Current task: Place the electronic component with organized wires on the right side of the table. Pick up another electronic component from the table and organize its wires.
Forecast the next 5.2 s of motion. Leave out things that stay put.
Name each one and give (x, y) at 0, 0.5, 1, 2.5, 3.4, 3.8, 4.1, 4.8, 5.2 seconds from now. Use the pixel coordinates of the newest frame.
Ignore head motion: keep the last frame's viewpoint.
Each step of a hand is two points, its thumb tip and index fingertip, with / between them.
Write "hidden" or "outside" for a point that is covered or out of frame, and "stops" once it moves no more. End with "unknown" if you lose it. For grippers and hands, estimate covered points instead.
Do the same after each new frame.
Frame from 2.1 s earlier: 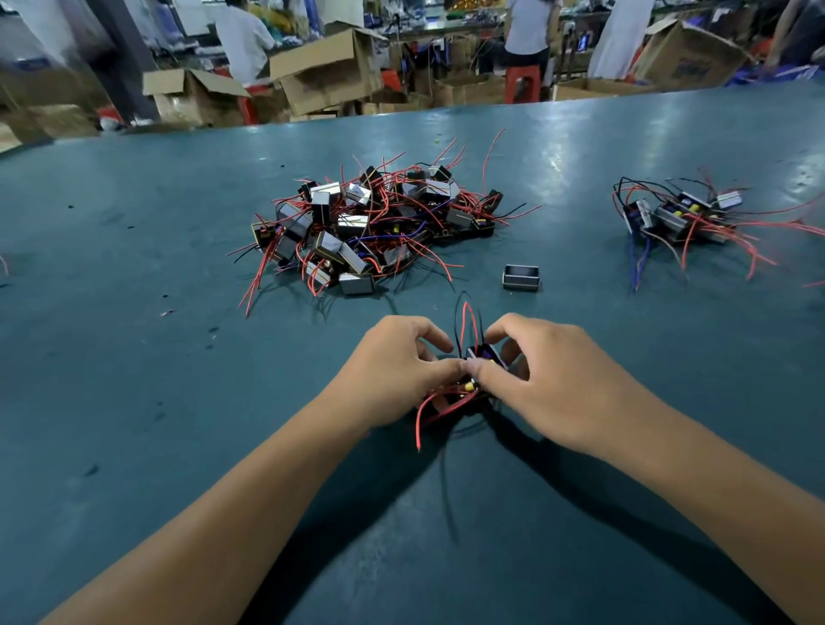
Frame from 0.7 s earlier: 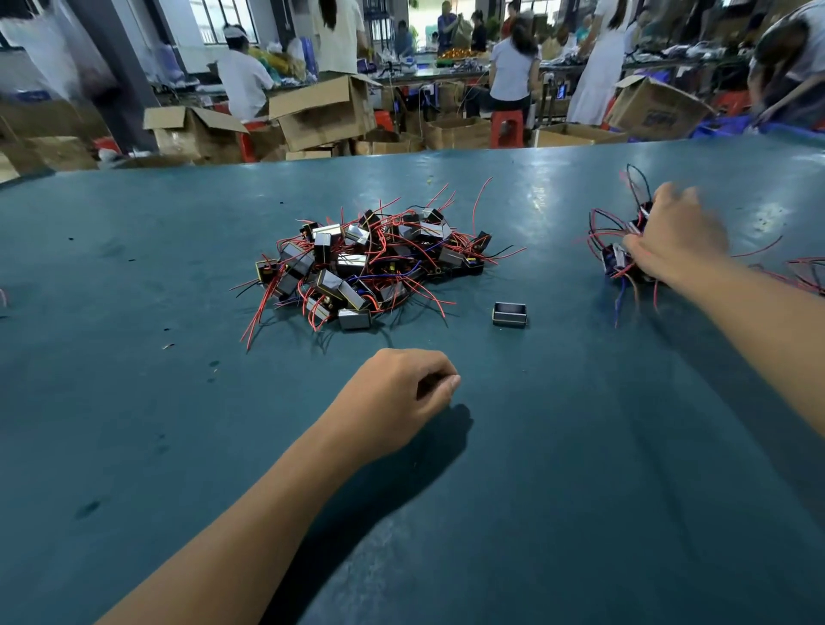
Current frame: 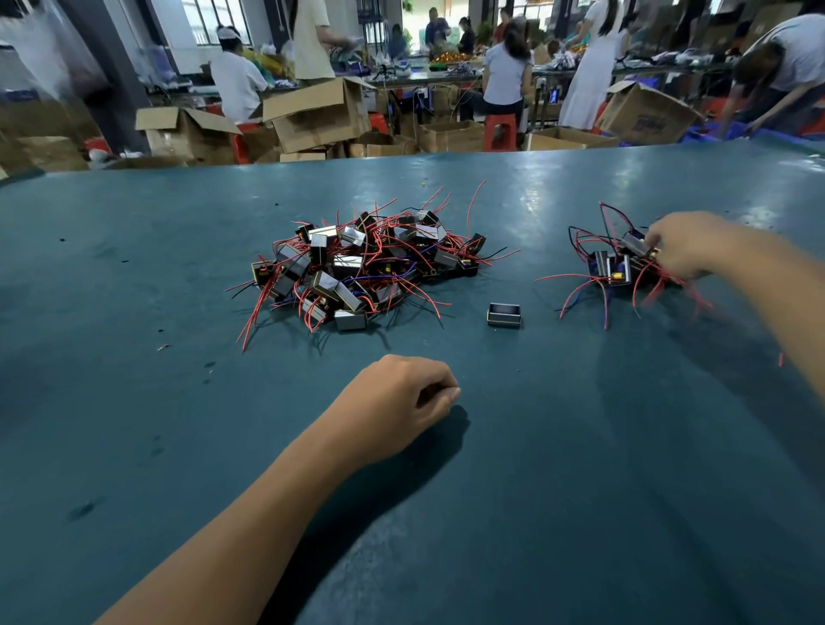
black component bundle with looped red and black wires: (639, 245) (654, 256) stops
black and silver component with wires: hidden hidden hidden (463, 385) (469, 391) (469, 387) (470, 391) (477, 401) (469, 416)
left hand: (451, 387)/(446, 397) (450, 386)/(444, 396) (414, 352)/(407, 370) (456, 398)/(446, 388) (469, 383)/(460, 391) (465, 382)/(458, 388) (458, 392)/(448, 389) (466, 396)/(454, 396) (457, 427)/(444, 406)
right hand: (672, 251)/(661, 253) (582, 284)/(579, 280) (355, 275)/(388, 290) (474, 400)/(476, 387) (475, 409)/(472, 387) (476, 400)/(473, 383) (480, 406)/(477, 388) (485, 415)/(480, 398) (479, 427)/(474, 403)

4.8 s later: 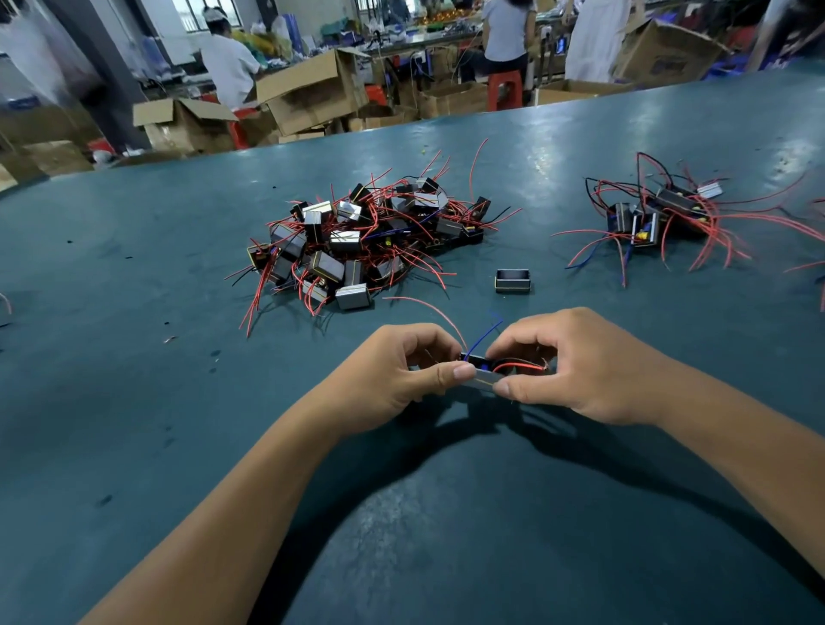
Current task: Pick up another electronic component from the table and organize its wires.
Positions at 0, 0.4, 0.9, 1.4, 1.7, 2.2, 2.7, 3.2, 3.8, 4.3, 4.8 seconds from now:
black and silver component with wires: (482, 372) (476, 388) (473, 385) (474, 384) (475, 384) (447, 395) stops
black and silver component with wires: (352, 296) (352, 296) (352, 296) (357, 295) (356, 296) (385, 279) (481, 319) (480, 314) (482, 323) stops
left hand: (472, 368)/(460, 369) (465, 401)/(451, 380) (458, 384)/(441, 376) (362, 292)/(360, 271) (367, 294)/(361, 273) (405, 288)/(391, 271) (481, 337)/(484, 308) (473, 315)/(472, 313) (484, 339)/(479, 319) (483, 346)/(467, 326) (489, 341)/(471, 310)
right hand: (493, 386)/(487, 369) (489, 399)/(482, 375) (485, 390)/(484, 371) (477, 395)/(475, 356) (479, 385)/(480, 353) (463, 407)/(450, 355) (505, 290)/(488, 313) (503, 314)/(492, 306) (496, 313)/(492, 312) (500, 319)/(508, 322) (498, 325)/(504, 335)

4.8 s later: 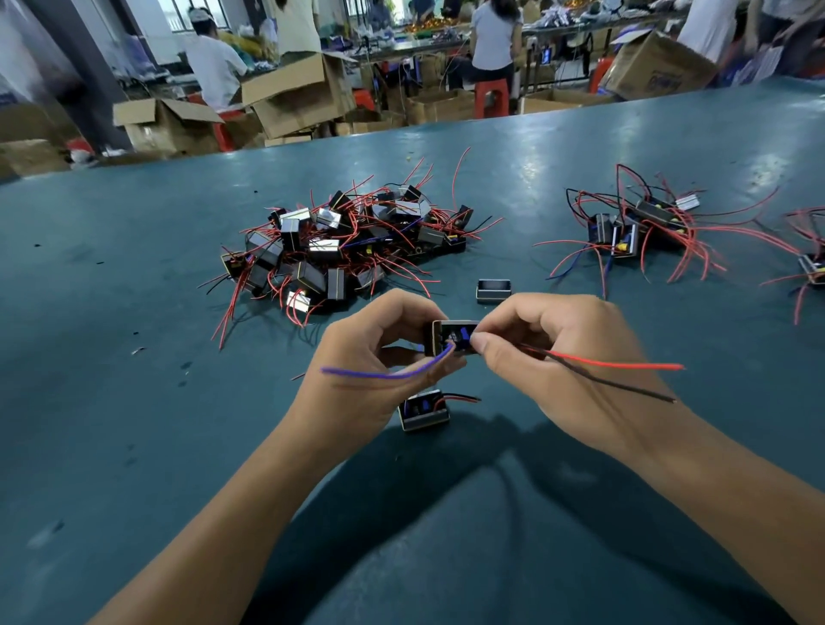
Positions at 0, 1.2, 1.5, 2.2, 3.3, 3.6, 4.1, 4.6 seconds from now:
black and silver component with wires: (454, 338) (448, 335) (455, 346) (461, 347) (462, 347) (476, 373) (472, 370) (534, 298)
left hand: (464, 357)/(446, 324) (441, 342)/(439, 312) (452, 355)/(445, 334) (456, 359)/(449, 335) (464, 367)/(456, 334) (476, 381)/(468, 349) (467, 375)/(464, 346) (405, 311)/(416, 299)
right hand: (474, 341)/(480, 350) (525, 320)/(471, 350) (472, 351)/(485, 364) (464, 339)/(484, 355) (465, 348)/(472, 353) (463, 367)/(455, 381) (462, 361)/(450, 378) (525, 285)/(516, 298)

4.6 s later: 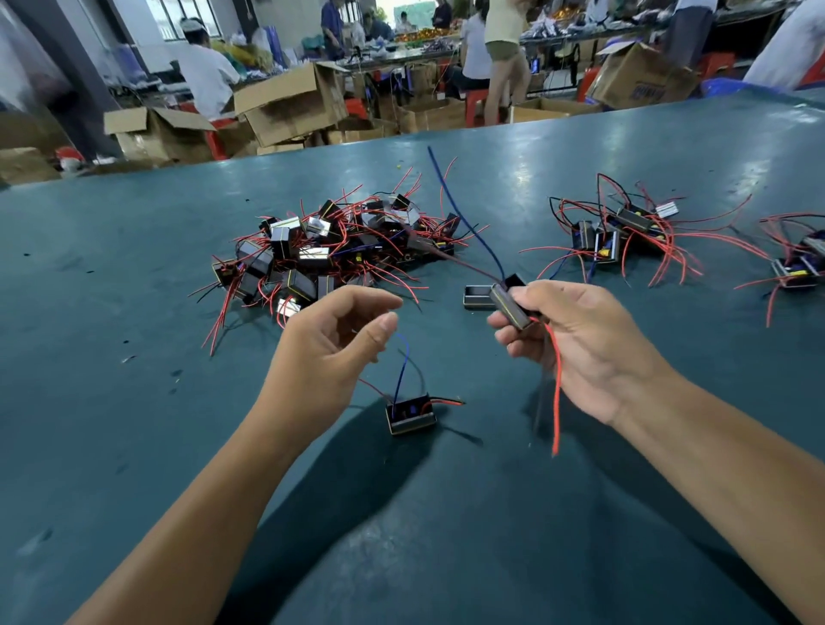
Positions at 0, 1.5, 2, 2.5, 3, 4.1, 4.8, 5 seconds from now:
black and silver component with wires: (514, 304) (523, 359) (517, 360) (514, 374) hidden hidden hidden hidden
left hand: (392, 318)/(403, 306) (440, 410)/(440, 406) (425, 401)/(428, 397) (425, 402)/(431, 399) (433, 393)/(425, 393) (445, 407)/(429, 413) (441, 411)/(430, 415) (444, 414)/(435, 411)
right hand: (507, 292)/(498, 304) (524, 334)/(525, 308) (521, 369)/(492, 353) (490, 351)/(496, 349) (452, 391)/(474, 404) (471, 388)/(484, 390) (478, 411)/(478, 407) (480, 405)/(480, 407)

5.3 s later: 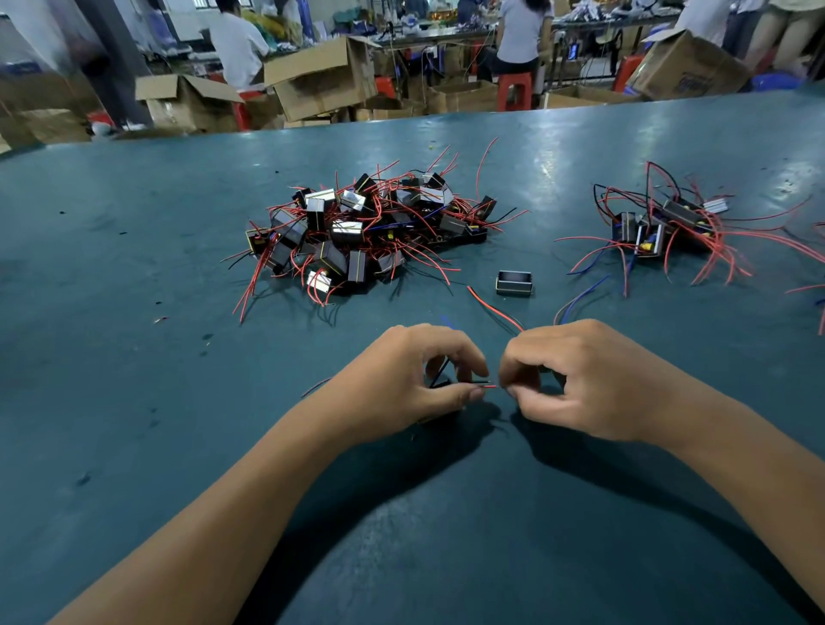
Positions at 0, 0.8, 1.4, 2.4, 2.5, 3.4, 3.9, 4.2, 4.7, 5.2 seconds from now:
black and silver component with wires: (438, 396) (443, 400) (429, 413) (424, 416) (425, 416) (421, 416) (423, 416) (429, 420) (422, 416) (427, 421)
left hand: (477, 390)/(477, 378) (492, 389)/(487, 391) (483, 375)/(480, 384) (479, 372)/(476, 382) (479, 373)/(480, 381) (478, 368)/(476, 379) (478, 369)/(476, 381) (484, 376)/(484, 384) (478, 366)/(479, 380) (482, 380)/(479, 386)
right hand: (515, 387)/(512, 390) (510, 381)/(515, 396) (499, 368)/(498, 367) (501, 369)/(502, 376) (496, 380)/(498, 386) (501, 372)/(502, 372) (502, 367)/(505, 372) (493, 377)/(501, 389) (496, 364)/(497, 367) (493, 370)/(500, 387)

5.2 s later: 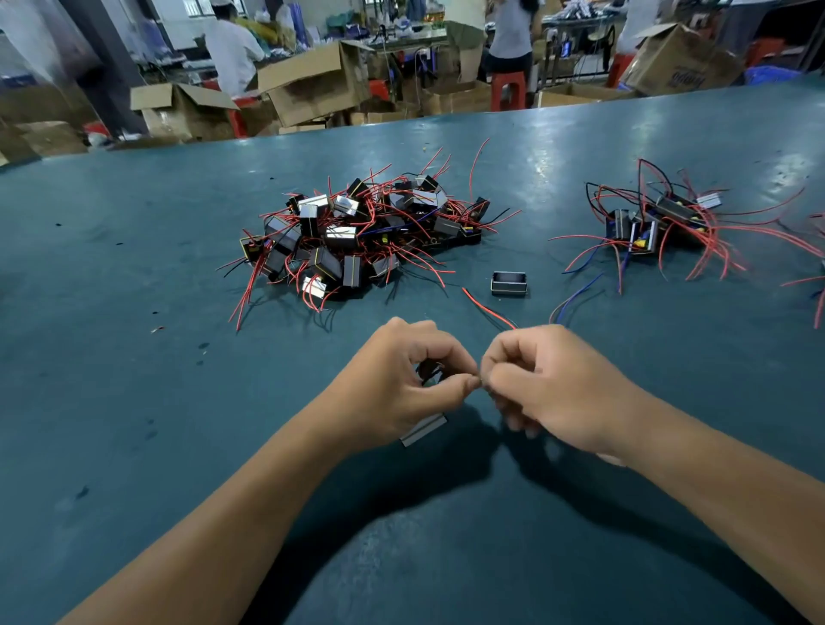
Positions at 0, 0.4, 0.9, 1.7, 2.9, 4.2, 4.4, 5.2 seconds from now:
left hand: (476, 382)/(474, 388) (467, 370)/(465, 382) (474, 375)/(464, 385) (466, 405)/(470, 383) (458, 385)/(456, 383) (475, 377)/(475, 383) (466, 379)/(466, 373) (473, 392)/(453, 368)
right hand: (487, 372)/(495, 389) (489, 375)/(485, 370) (484, 376)/(490, 386) (493, 413)/(513, 427) (481, 371)/(489, 383) (502, 365)/(500, 371) (506, 364)/(507, 369) (491, 386)/(495, 383)

